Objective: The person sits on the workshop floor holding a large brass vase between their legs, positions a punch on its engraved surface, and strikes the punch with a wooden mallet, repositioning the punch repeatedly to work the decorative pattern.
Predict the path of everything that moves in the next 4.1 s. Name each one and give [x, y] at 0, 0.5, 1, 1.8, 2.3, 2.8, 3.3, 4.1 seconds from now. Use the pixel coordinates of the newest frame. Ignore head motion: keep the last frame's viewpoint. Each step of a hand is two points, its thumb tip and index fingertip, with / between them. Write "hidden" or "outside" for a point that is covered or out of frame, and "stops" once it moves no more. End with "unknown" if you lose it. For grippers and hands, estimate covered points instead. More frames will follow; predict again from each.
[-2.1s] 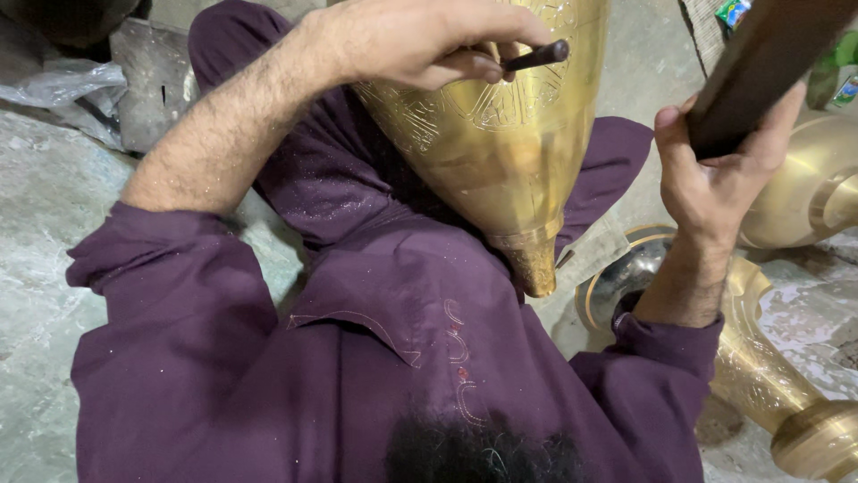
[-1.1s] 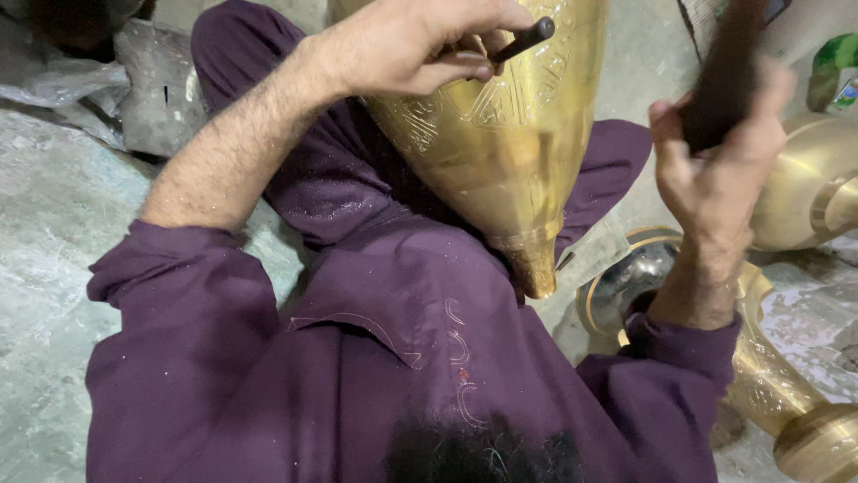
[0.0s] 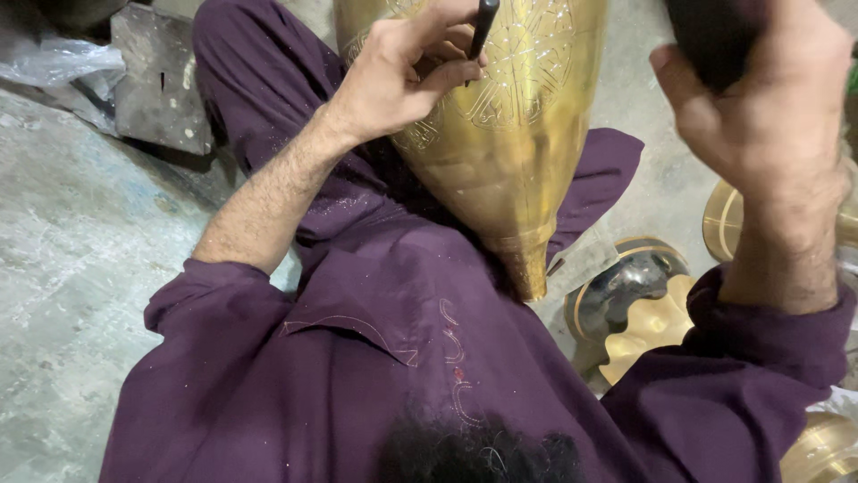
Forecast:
dark metal punch: [481, 30] [486, 47] [509, 59] [515, 125] [506, 156] [553, 32] [552, 36] [528, 36]
wooden block mallet: [715, 34] [597, 31] [712, 83] [598, 166] [614, 254] [600, 137] [742, 96] [671, 56]
left hand: [471, 70]/[475, 7] [475, 74]/[487, 20] [482, 90]/[517, 43] [476, 121]/[527, 119] [479, 137]/[520, 160] [512, 67]/[557, 14] [514, 72]/[559, 12] [498, 67]/[512, 40]
right hand: [708, 71]/[738, 16] [681, 76]/[705, 20] [649, 109]/[705, 64] [594, 193]/[626, 182] [576, 197]/[605, 189] [588, 189]/[616, 160] [650, 148]/[703, 110] [696, 103]/[759, 34]

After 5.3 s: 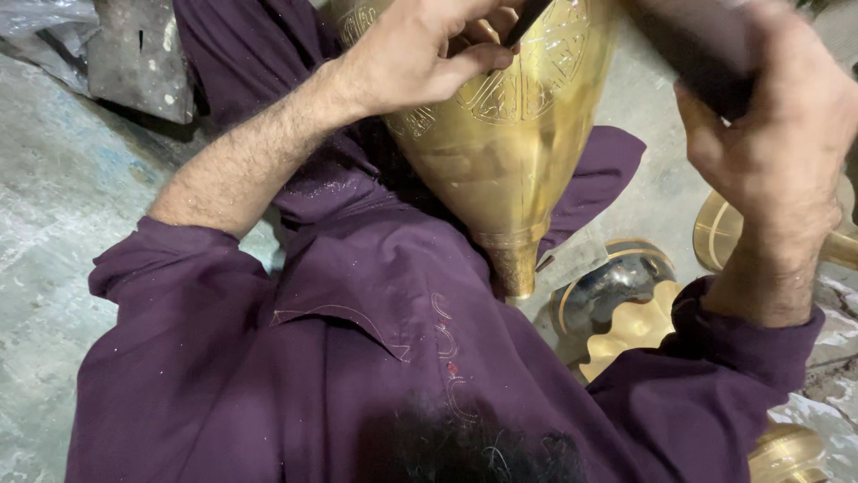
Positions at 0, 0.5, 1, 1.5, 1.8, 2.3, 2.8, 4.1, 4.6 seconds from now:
dark metal punch: [527, 20] [548, 37] [553, 70] [547, 110] [545, 119] [538, 114] [529, 86] [468, 48] [434, 60]
wooden block mallet: [697, 47] [712, 62] [777, 108] [625, 153] [678, 204] [628, 183] [650, 115] [616, 18] [577, 2]
left hand: [499, 61]/[520, 7] [506, 71]/[547, 23] [513, 92]/[567, 61] [505, 113]/[551, 102] [500, 117]/[546, 115] [491, 114]/[542, 111] [489, 91]/[547, 71] [461, 76]/[463, 19] [458, 88]/[437, 48]
right hand: [705, 96]/[753, 40] [694, 107]/[754, 65] [661, 143]/[730, 117] [610, 171]/[665, 163] [593, 184]/[653, 180] [595, 182]/[658, 171] [651, 160]/[723, 136] [739, 82]/[773, 2] [727, 29]/outside

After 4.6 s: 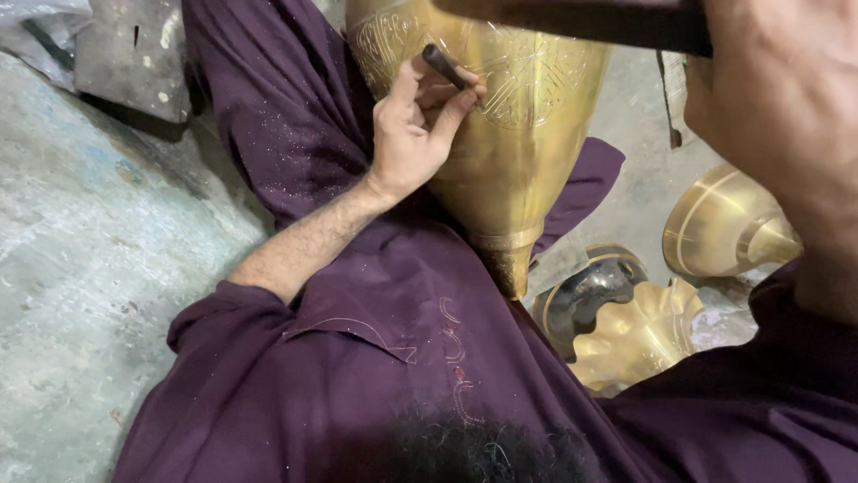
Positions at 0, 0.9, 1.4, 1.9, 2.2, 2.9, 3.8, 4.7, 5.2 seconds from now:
dark metal punch: [446, 67] [451, 78] [468, 57] [521, 69] [539, 81] [531, 147] [535, 154] [530, 82] [475, 63]
wooden block mallet: [590, 19] [518, 37] [664, 32] [633, 64] [707, 108] [628, 231] [643, 242] [699, 141] [629, 63]
left hand: [468, 95]/[450, 56] [469, 93]/[446, 65] [484, 90]/[474, 47] [500, 94]/[527, 46] [510, 103]/[548, 70] [494, 139]/[542, 151] [496, 145]/[541, 154] [499, 100]/[539, 72] [475, 93]/[476, 46]
right hand: [721, 49]/[698, 16] [665, 27]/[665, 40] [679, 49]/[692, 49] [692, 117]/[738, 68] [658, 137]/[697, 107] [572, 200]/[619, 198] [569, 212]/[614, 211] [656, 183]/[712, 146] [712, 132]/[725, 63]

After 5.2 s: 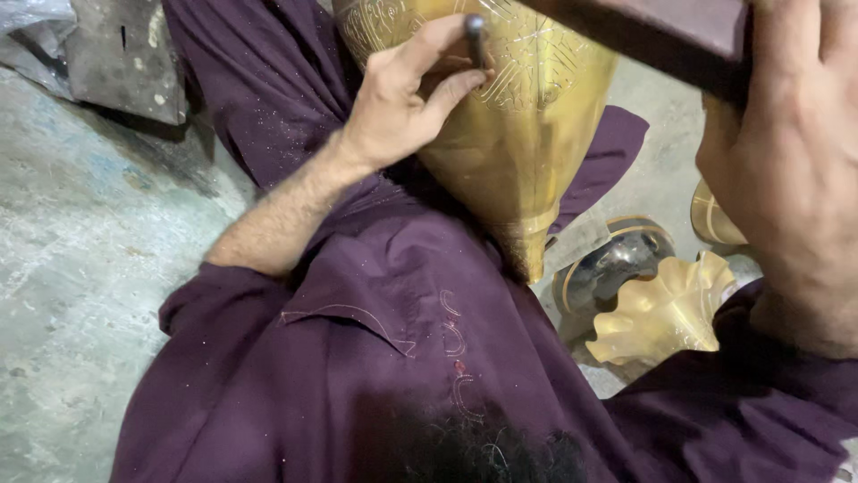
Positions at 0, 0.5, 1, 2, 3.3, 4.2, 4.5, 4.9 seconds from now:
dark metal punch: [476, 43] [460, 61] [504, 43] [531, 11] [554, 51] [558, 119] [566, 31] [550, 68]
wooden block mallet: [650, 34] [584, 34] [693, 43] [620, 96] [666, 82] [635, 170] [608, 123] [622, 105]
left hand: [477, 76]/[476, 24] [480, 85]/[467, 49] [490, 78]/[497, 26] [509, 51]/outside [511, 78]/[561, 31] [520, 117]/[561, 117] [523, 67]/[588, 28] [509, 75]/[568, 58]
right hand: [747, 108]/[765, 30] [746, 79]/[769, 25] [775, 102]/[793, 54] [612, 154]/[652, 123] [677, 145]/[728, 95] [602, 165]/[655, 157] [592, 172]/[630, 143] [619, 163]/[666, 131]

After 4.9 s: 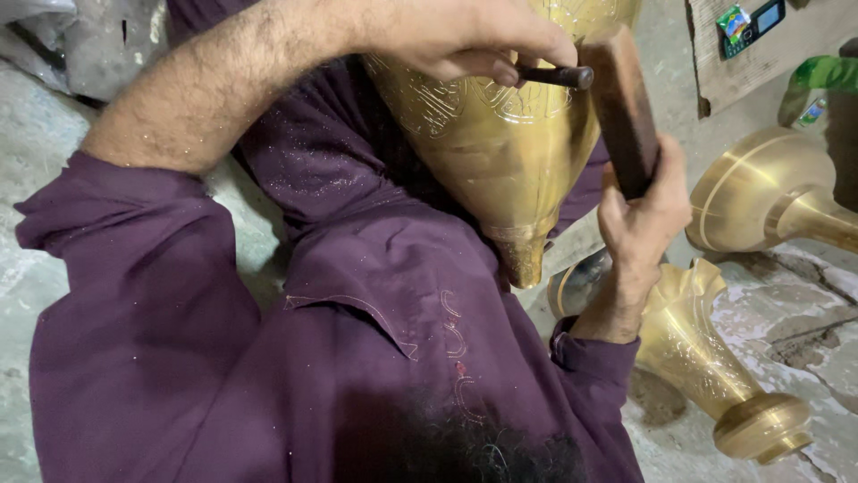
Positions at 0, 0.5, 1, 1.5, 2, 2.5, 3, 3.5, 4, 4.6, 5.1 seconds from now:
dark metal punch: [555, 75] [552, 67] [518, 23] [479, 25] [497, 23] [509, 23] [456, 20] [448, 32] [421, 61] [438, 45] outside
wooden block mallet: [622, 113] [665, 106] [741, 50] [820, 2] outside outside outside outside [402, 12] outside outside
left hand: [514, 81]/[573, 65] [511, 72]/[570, 48] [493, 63]/[528, 3] [481, 60]/[469, 2] [484, 59]/[488, 3] [494, 60]/[495, 0] [477, 64]/[453, 6] [472, 66]/[442, 27] [463, 65]/[425, 42] [474, 50]/[451, 25] [501, 46]/outside
right hand: [618, 170]/[665, 139] [670, 146]/[751, 109] [734, 115]/[783, 58] [769, 67]/outside [762, 45]/outside [752, 40]/outside [752, 21]/outside [775, 7]/outside [701, 9]/outside outside [782, 45]/outside

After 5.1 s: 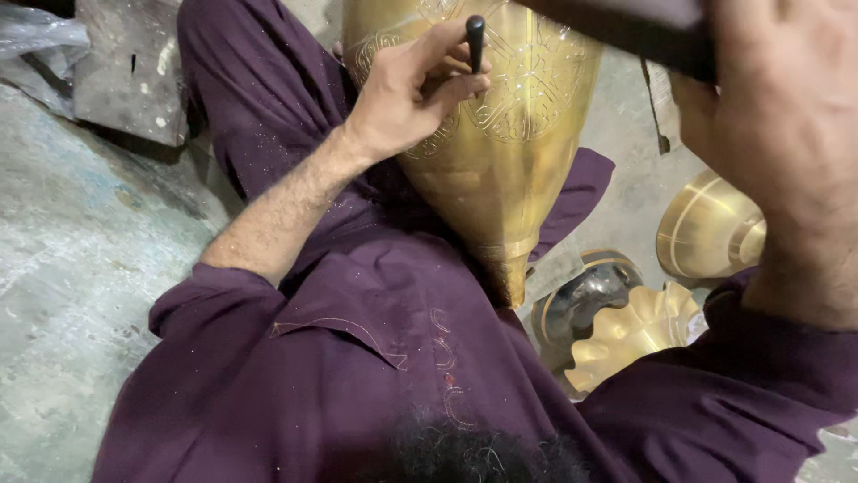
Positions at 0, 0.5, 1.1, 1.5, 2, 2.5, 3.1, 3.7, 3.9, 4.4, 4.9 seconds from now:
dark metal punch: [475, 44] [523, 79] [519, 138] [542, 75] [540, 84] [533, 98] [525, 95] [464, 43] [482, 49] [542, 96] [534, 99]
wooden block mallet: [630, 24] [638, 102] [577, 176] [581, 151] [703, 141] [627, 154] [640, 132] [639, 79] [611, 75] [707, 154] [680, 156]
left hand: [480, 83]/[484, 29] [494, 103]/[535, 65] [486, 130]/[537, 129] [503, 99]/[557, 69] [499, 101]/[558, 74] [493, 108]/[546, 88] [486, 102]/[542, 84] [470, 75]/[477, 20] [478, 84]/[483, 31] [497, 111]/[560, 85] [491, 104]/[547, 83]
right hand: [713, 84]/[726, 27] [646, 147]/[695, 108] [562, 206]/[609, 187] [582, 202]/[620, 170] [623, 170]/[694, 140] [606, 180]/[660, 157] [616, 171]/[669, 140] [692, 135]/[703, 83] [672, 119]/[685, 65] [625, 170]/[698, 134] [610, 183]/[678, 152]

